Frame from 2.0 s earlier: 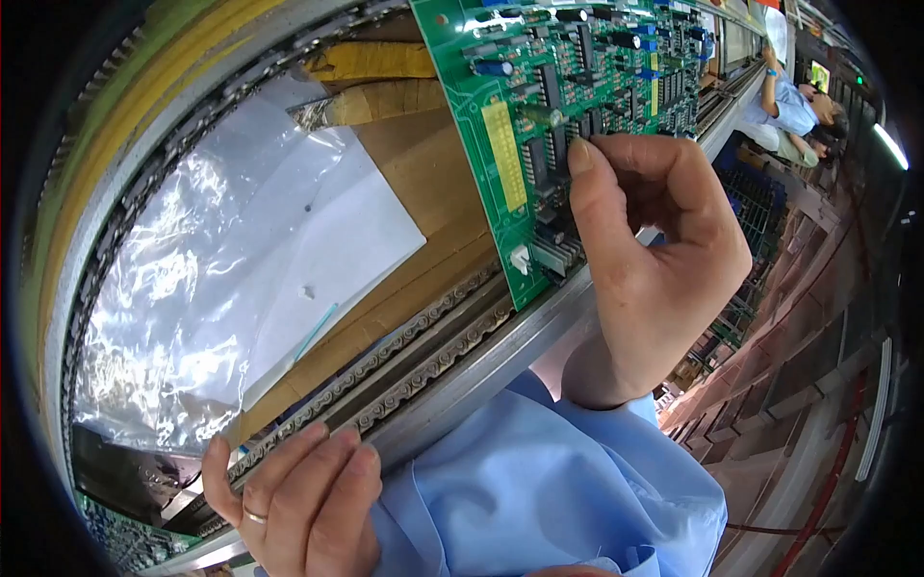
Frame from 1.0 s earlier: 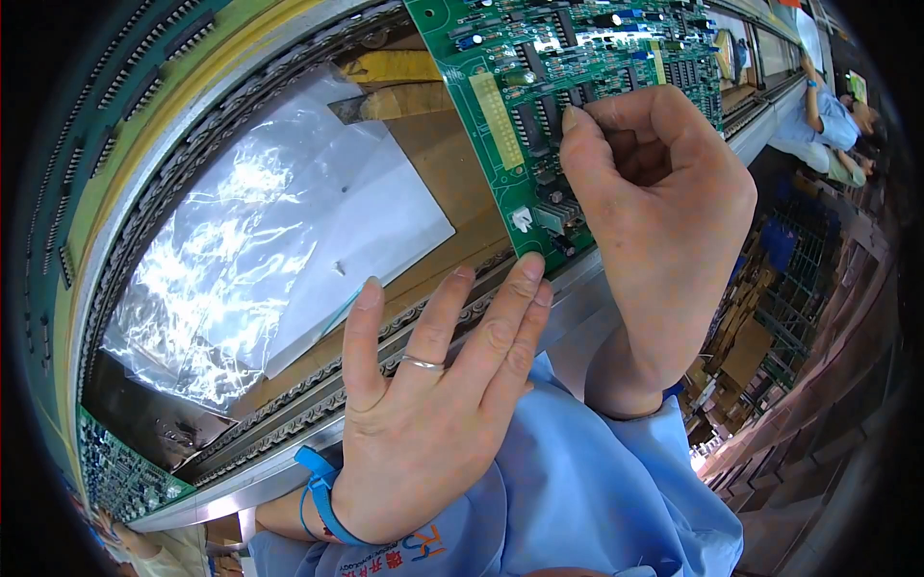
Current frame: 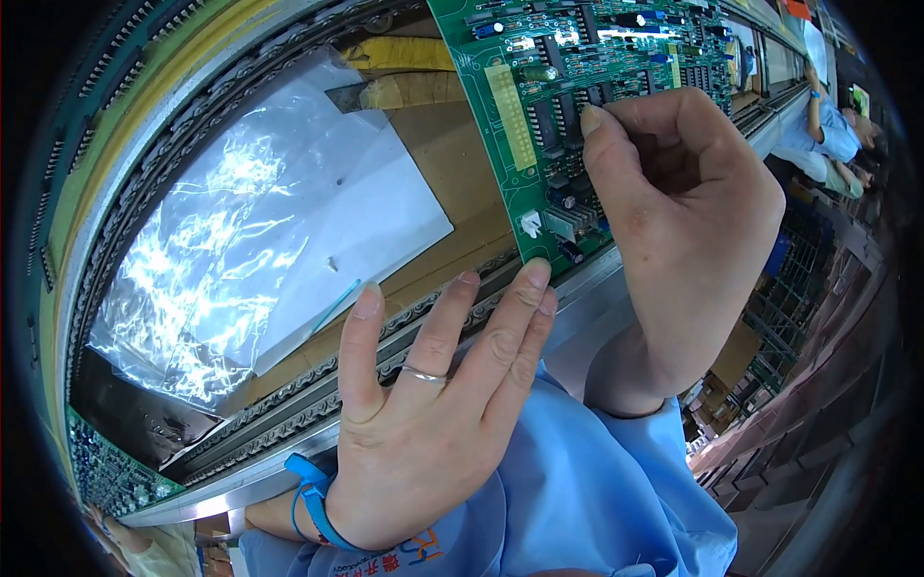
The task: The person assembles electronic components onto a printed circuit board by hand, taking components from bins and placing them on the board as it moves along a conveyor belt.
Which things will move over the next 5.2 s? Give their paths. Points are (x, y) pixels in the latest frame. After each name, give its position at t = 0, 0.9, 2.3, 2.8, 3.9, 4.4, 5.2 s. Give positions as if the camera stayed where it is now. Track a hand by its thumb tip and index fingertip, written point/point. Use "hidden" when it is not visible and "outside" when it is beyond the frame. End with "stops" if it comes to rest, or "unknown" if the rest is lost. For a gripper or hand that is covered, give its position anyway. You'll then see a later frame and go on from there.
black IC chip: (595, 100) (544, 118) (530, 122) (583, 96) (562, 110) (573, 114) (578, 110)
left hand: (499, 401)/(523, 309) (519, 399)/(541, 302) (513, 399)/(535, 307) unknown
right hand: (593, 111)/(606, 121) (602, 105)/(621, 109) (607, 113)/(618, 118) (624, 112)/(634, 110) (595, 109)/(612, 112) (595, 109)/(609, 112) (594, 105)/(605, 110)

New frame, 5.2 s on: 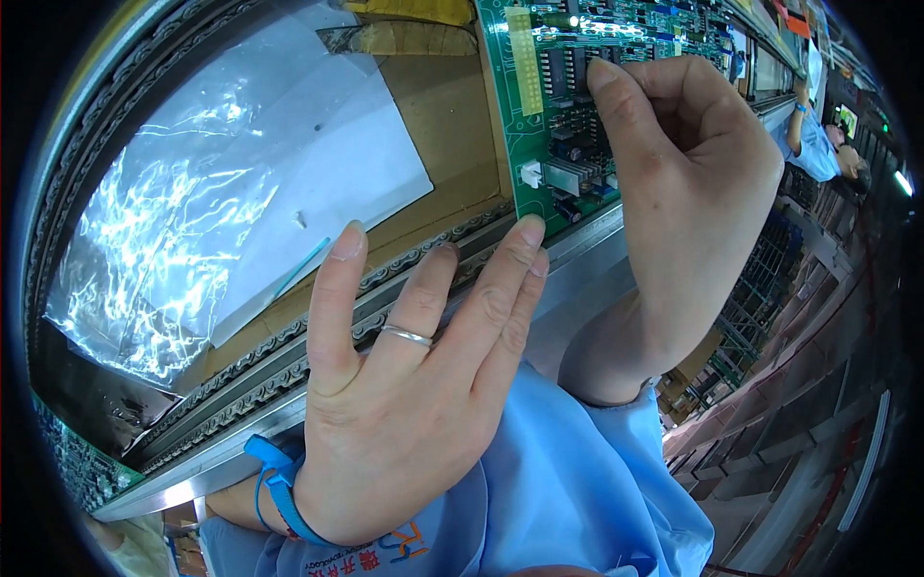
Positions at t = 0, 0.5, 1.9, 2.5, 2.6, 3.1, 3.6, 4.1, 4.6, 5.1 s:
green circuit board: (621, 43) hidden (620, 66) (558, 60) (540, 57) (509, 68) (512, 85) (496, 77) (475, 71) (620, 94)
black IC chip: (605, 58) (600, 53) (429, 108) (429, 108) (429, 108) (429, 108) (429, 108) (429, 108) (429, 108) hidden
right hand: (602, 69)/(611, 78) (604, 59)/(613, 79) (690, 184)/(695, 106) (501, 328)/(506, 328) (482, 360)/(475, 380) (444, 375)/(414, 385) (442, 363)/(414, 355) (416, 409)/(378, 403) (417, 436)/(369, 414) (329, 377)/(271, 268)

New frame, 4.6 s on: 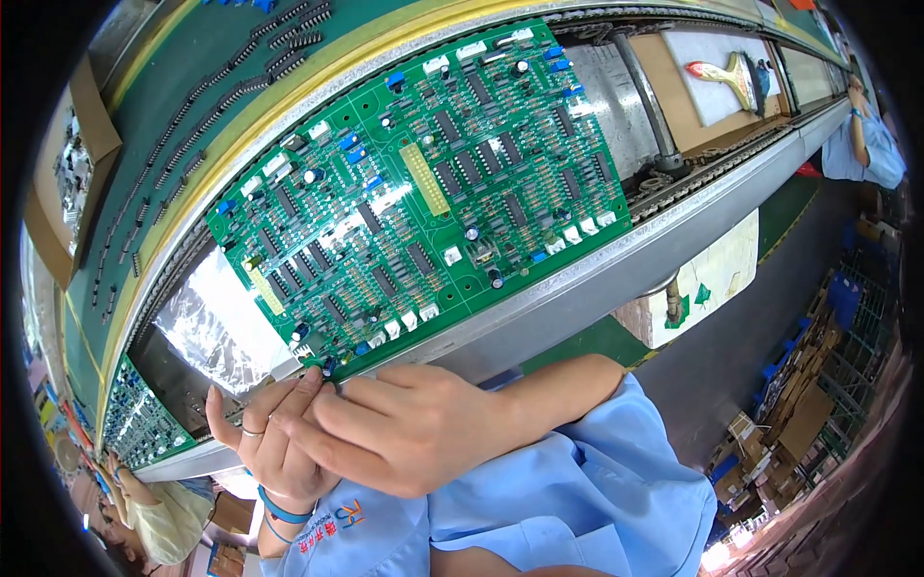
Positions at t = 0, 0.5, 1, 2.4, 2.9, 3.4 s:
green circuit board: (407, 202) (393, 223) (402, 181) (721, 111) (722, 90) (722, 90)
green circuit board: (141, 421) (141, 421) (148, 416) (202, 342) (250, 313) (246, 321)
left hand: (326, 416)/(316, 389) (277, 426)/(272, 410) (170, 455)/(160, 449) (165, 402)/(147, 387) (197, 383)/(175, 363) (74, 276)/(67, 263)
right hand: (346, 451)/(305, 417) (296, 395)/(265, 332) (382, 325)/(305, 288) (507, 45)/(481, 2) outside outside

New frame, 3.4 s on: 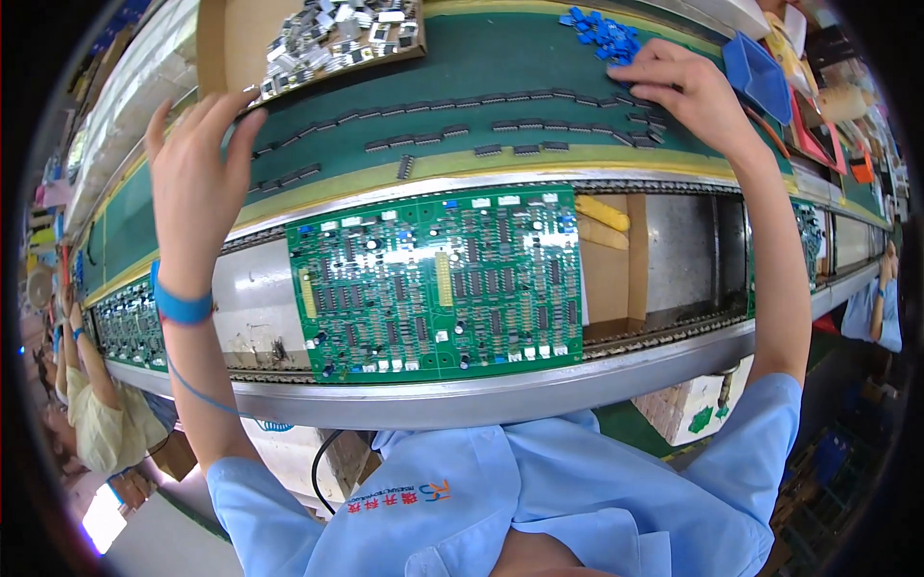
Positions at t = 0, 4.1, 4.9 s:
left hand: (250, 113)/(249, 93) (420, 349)/(458, 308) (286, 55)/(264, 63)
right hand: (638, 90)/(619, 73) (629, 59)/(633, 52) (673, 66)/(673, 39)

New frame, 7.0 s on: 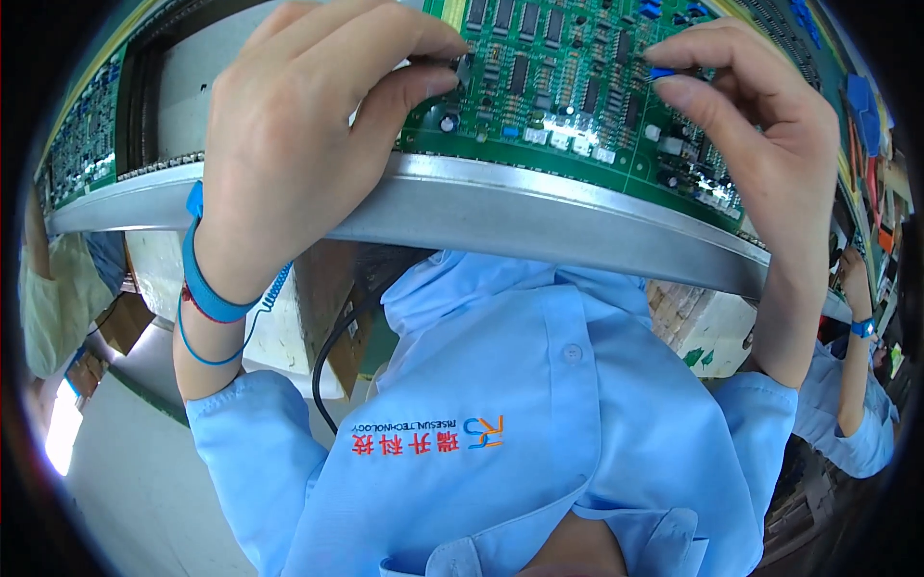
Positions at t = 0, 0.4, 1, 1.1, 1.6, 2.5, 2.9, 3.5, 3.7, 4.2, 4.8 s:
green circuit board: (628, 79) (628, 79) (628, 79) (628, 79) (628, 79) (680, 105) (760, 165) (781, 191) (750, 171) stops
small blue trimmer component: (661, 74) (678, 86) (645, 35) (648, 36) (650, 43) (821, 173) stops
transistor with metal heat sink: (462, 72) (446, 75) (655, 206) stops
black IC chip: hidden hidden hidden hidden hidden hidden hidden (807, 86) (812, 87) (811, 70) (782, 53)
left hand: (402, 80)/(432, 55) (416, 80)/(457, 59) (366, 26)/outside (370, 21)/outside (377, 21)/(384, 3) (501, 71)/(474, 42) (662, 152)/(646, 111) (714, 180)/(712, 143) (701, 162)/(707, 129) (633, 124)/(651, 95) (557, 99)/(579, 73)
right hand: (676, 91)/(666, 63) (690, 102)/(683, 77) (678, 50)/(667, 2) (686, 48)/outside (667, 49)/outside (796, 36)/(796, 21) (825, 85)/(828, 76) (809, 99)/(814, 85) (814, 100)/(812, 91) (825, 92)/(828, 85) (789, 68)/(791, 62)

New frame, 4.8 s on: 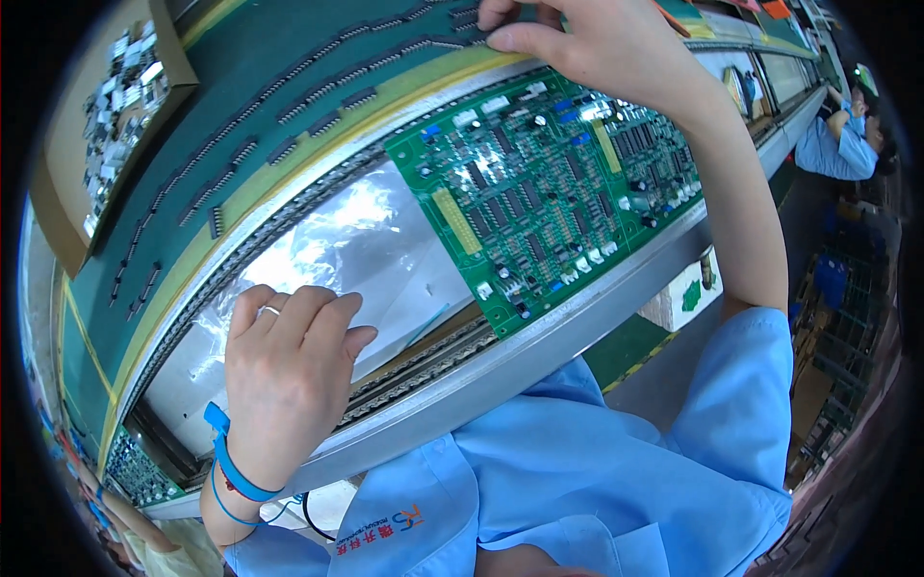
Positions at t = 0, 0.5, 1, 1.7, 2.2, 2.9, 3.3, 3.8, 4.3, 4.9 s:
green circuit board: (577, 185) (577, 185) (577, 185) (577, 185) (555, 171) (542, 215) stops
green circuit board: (137, 470) (137, 470) (137, 470) (137, 470) (137, 470) (145, 442) (156, 433) (236, 387) (302, 343) (292, 347)
black IC chip: (487, 32) (585, 91) (654, 151) (688, 158) hidden hidden hidden hidden (303, 141) (315, 129)
left hand: (360, 336)/(352, 311) (411, 357)/(425, 321) (454, 363)/(473, 341) (445, 368)/(465, 340) (480, 350)/(476, 339) (138, 473)/(126, 470) (139, 465)/(127, 458) (203, 446)/(174, 422) (255, 420)/(225, 386) (255, 433)/(218, 398)
right hand: (507, 40)/(508, 24) (662, 72)/(665, 60) (668, 157)/(675, 155) (688, 163)/(695, 156) (696, 219)/(703, 206) (600, 185)/(602, 164) (594, 188)/(592, 170) (535, 167)/(542, 149) (267, 188)/(283, 161) (355, 5)/outside

